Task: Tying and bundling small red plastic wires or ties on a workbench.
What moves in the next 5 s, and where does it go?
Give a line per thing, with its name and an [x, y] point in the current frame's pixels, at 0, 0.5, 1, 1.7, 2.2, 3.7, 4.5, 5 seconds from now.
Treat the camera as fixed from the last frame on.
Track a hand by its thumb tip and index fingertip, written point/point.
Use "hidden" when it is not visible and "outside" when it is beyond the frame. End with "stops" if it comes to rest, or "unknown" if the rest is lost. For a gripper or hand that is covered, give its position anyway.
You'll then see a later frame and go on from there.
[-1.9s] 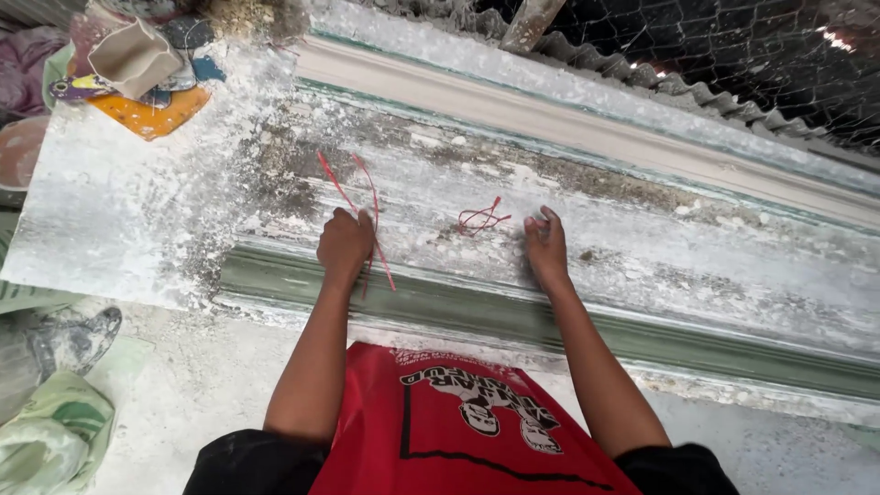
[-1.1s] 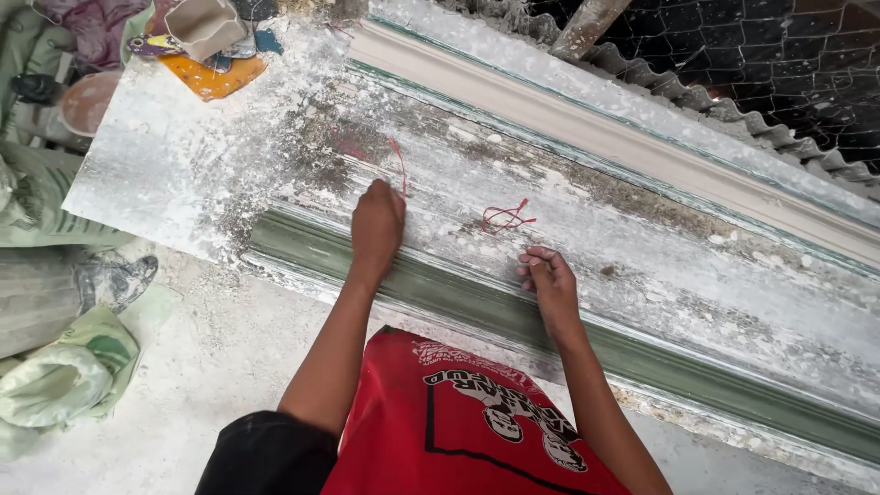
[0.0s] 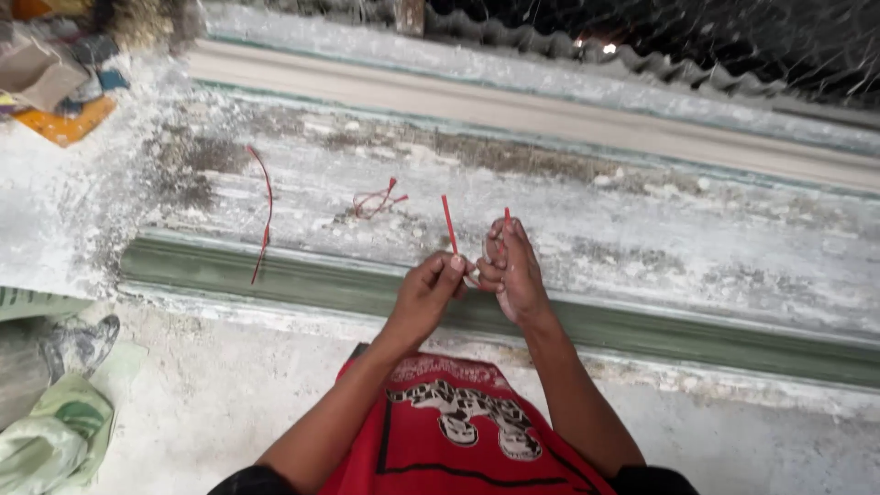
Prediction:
red plastic string: [470, 264] [480, 248] [485, 251] [487, 227] [487, 216] [461, 258] [477, 253] [470, 249]
left hand: [457, 262]/[471, 272] [475, 267]/[479, 291] [460, 243]/[462, 216] [443, 236]/[450, 238] [469, 253]/[474, 256] [451, 251]/[463, 254] [461, 252]/[473, 253] [464, 258]/[470, 255]
right hand: [512, 221]/[494, 234] [491, 221]/[467, 220] [490, 221]/[475, 237] [481, 258]/[472, 233] [472, 236]/[459, 233] [469, 250]/[470, 252] [473, 253]/[483, 260] [476, 240]/[469, 241]

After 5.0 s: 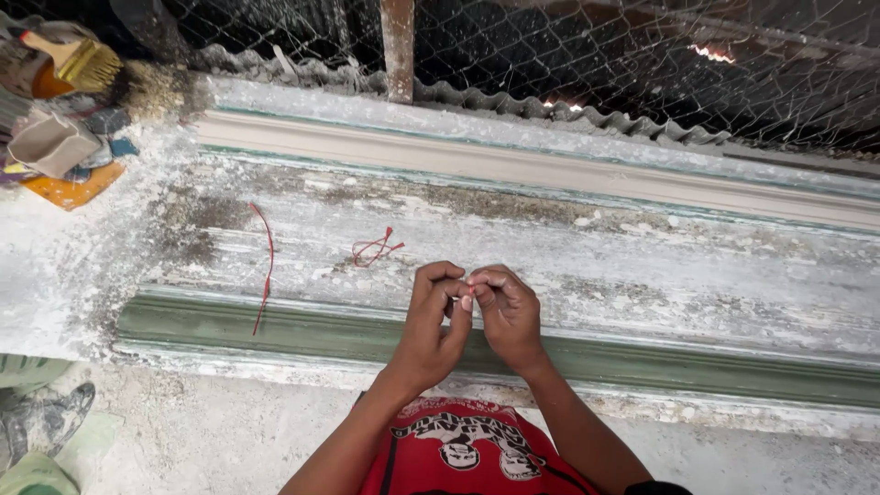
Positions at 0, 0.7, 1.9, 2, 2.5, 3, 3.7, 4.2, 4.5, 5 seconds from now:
red plastic string: [472, 290] [465, 285] [477, 282] [469, 286] [454, 291] [396, 286] [409, 288] [387, 271] [367, 278] [404, 303]
left hand: [467, 298]/[473, 296] [459, 290]/[467, 286] [468, 296]/[467, 287] [458, 299]/[465, 297] [441, 296]/[445, 313] [377, 303]/[393, 303] [387, 281]/[398, 287] [335, 283]/[359, 287] [351, 257]/[359, 248] [369, 310]/[379, 323]
right hand: [476, 283]/[469, 284] [461, 300]/[462, 278] [499, 265]/[495, 268] [489, 272]/[487, 258] [457, 289]/[453, 299] [414, 276]/[394, 273] [428, 269]/[422, 266] [422, 265]/[418, 265] [371, 298]/[381, 297] [436, 281]/[442, 282]

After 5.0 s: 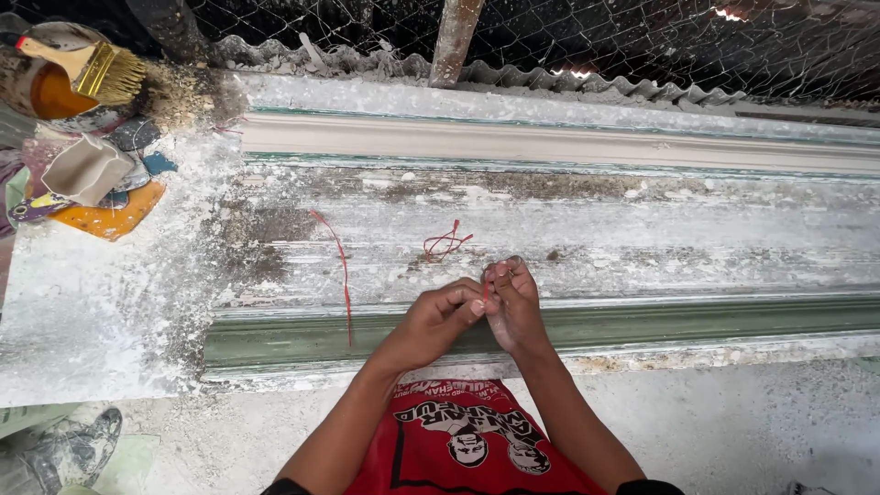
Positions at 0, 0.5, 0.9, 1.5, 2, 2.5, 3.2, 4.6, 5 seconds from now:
red plastic string: [485, 292] [438, 275] [479, 295] [469, 269] [466, 283] [448, 277] [427, 256] stops
red plastic string: [345, 275] [345, 275] [345, 275] [345, 275] [345, 275] [345, 275] [343, 263] [483, 283] [479, 286]
left hand: [485, 307]/[493, 317] [422, 257]/[431, 259] [478, 310]/[478, 311] [445, 276]/[450, 278] [461, 282]/[456, 282] [433, 285]/[432, 280] [352, 281]/[332, 274] [473, 289]/[477, 301] [428, 273]/[421, 252]
right hand: [505, 266]/[509, 265] [456, 292]/[466, 290] [499, 268]/[503, 268] [501, 266]/[507, 266] [490, 269]/[498, 267] [478, 269]/[484, 268] [499, 269]/[501, 257] [489, 258]/[462, 260] [483, 263]/[466, 278]

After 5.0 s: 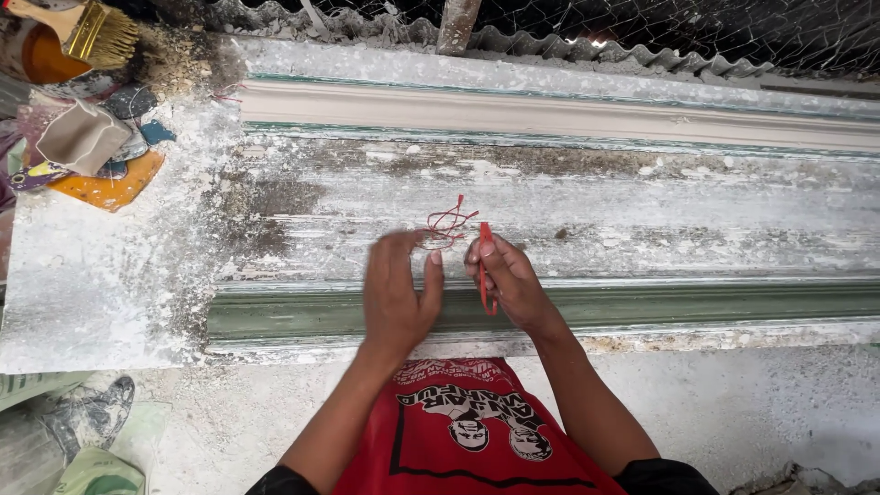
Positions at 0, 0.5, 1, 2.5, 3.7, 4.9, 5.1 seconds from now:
red plastic string: [485, 271] [412, 261] [345, 288] [482, 244] [476, 283] [485, 263] [485, 264]
left hand: [433, 254]/[426, 233] [273, 298]/[282, 293] [206, 348]/[184, 332] [465, 282]/[464, 282] [462, 267]/[473, 274] [475, 273]/[482, 269] [471, 273]/[480, 271]
right hand: [491, 245]/[472, 260] [440, 254]/[440, 274] [377, 268]/[385, 288] [466, 252]/[458, 247] [482, 270]/[478, 269] [485, 259]/[485, 255] [485, 260]/[489, 252]

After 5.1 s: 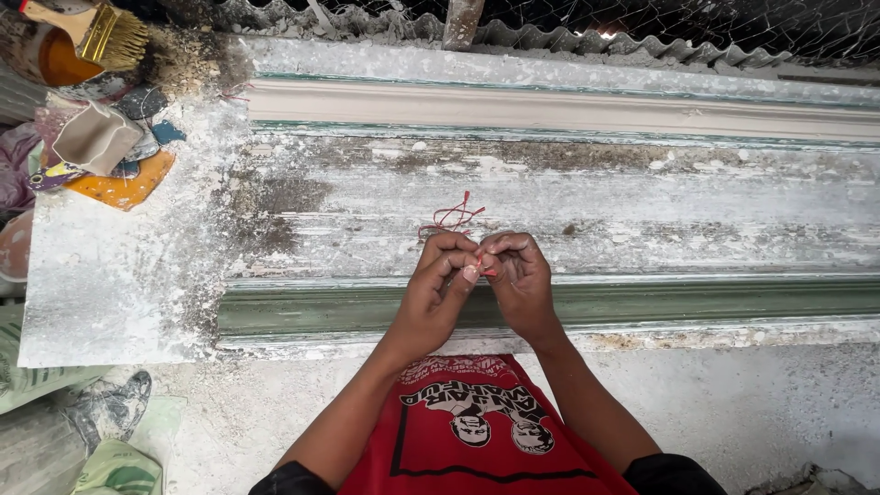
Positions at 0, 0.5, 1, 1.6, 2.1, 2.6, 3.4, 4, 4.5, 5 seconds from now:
red plastic string: [481, 261] [472, 251] [478, 255] [480, 257] [473, 268] [477, 276] [486, 253] [489, 274] [453, 264] [491, 284]
left hand: [472, 270]/[481, 269] [467, 253]/[472, 250] [478, 254]/[481, 262] [474, 265]/[483, 260] [471, 266]/[476, 276] [441, 261]/[443, 284] [482, 264]/[496, 256] [486, 282]/[490, 297] [437, 245]/[446, 239] [491, 306]/[491, 310]
right hand: [486, 257]/[490, 249] [477, 255]/[474, 251] [488, 255]/[485, 254] [489, 258]/[488, 257] [472, 267]/[471, 270] [520, 268]/[513, 278] [511, 248]/[513, 245] [500, 253]/[503, 257] [480, 274]/[490, 268] [503, 261]/[512, 257]

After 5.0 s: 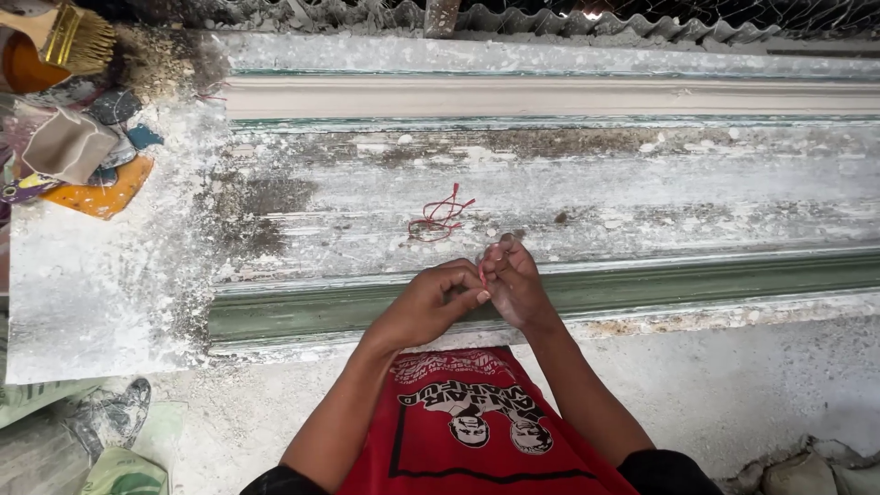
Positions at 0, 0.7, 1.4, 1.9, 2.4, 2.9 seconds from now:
red plastic string: [429, 230] [429, 230] [429, 230] [429, 230] [450, 212] [449, 213]
red plastic string: [483, 276] [476, 259] [442, 275] [440, 237] [451, 222] [449, 222]
left hand: [483, 299]/[483, 303] [446, 261]/[459, 262] [425, 253]/[422, 252] [418, 224]/[416, 217] [433, 202]/[435, 193] [429, 212]/[431, 210]
right hand: [495, 253]/[504, 249] [503, 251]/[506, 253] [462, 277]/[465, 276] [455, 239]/[463, 234] [466, 219]/[471, 215] [461, 214]/[464, 211]

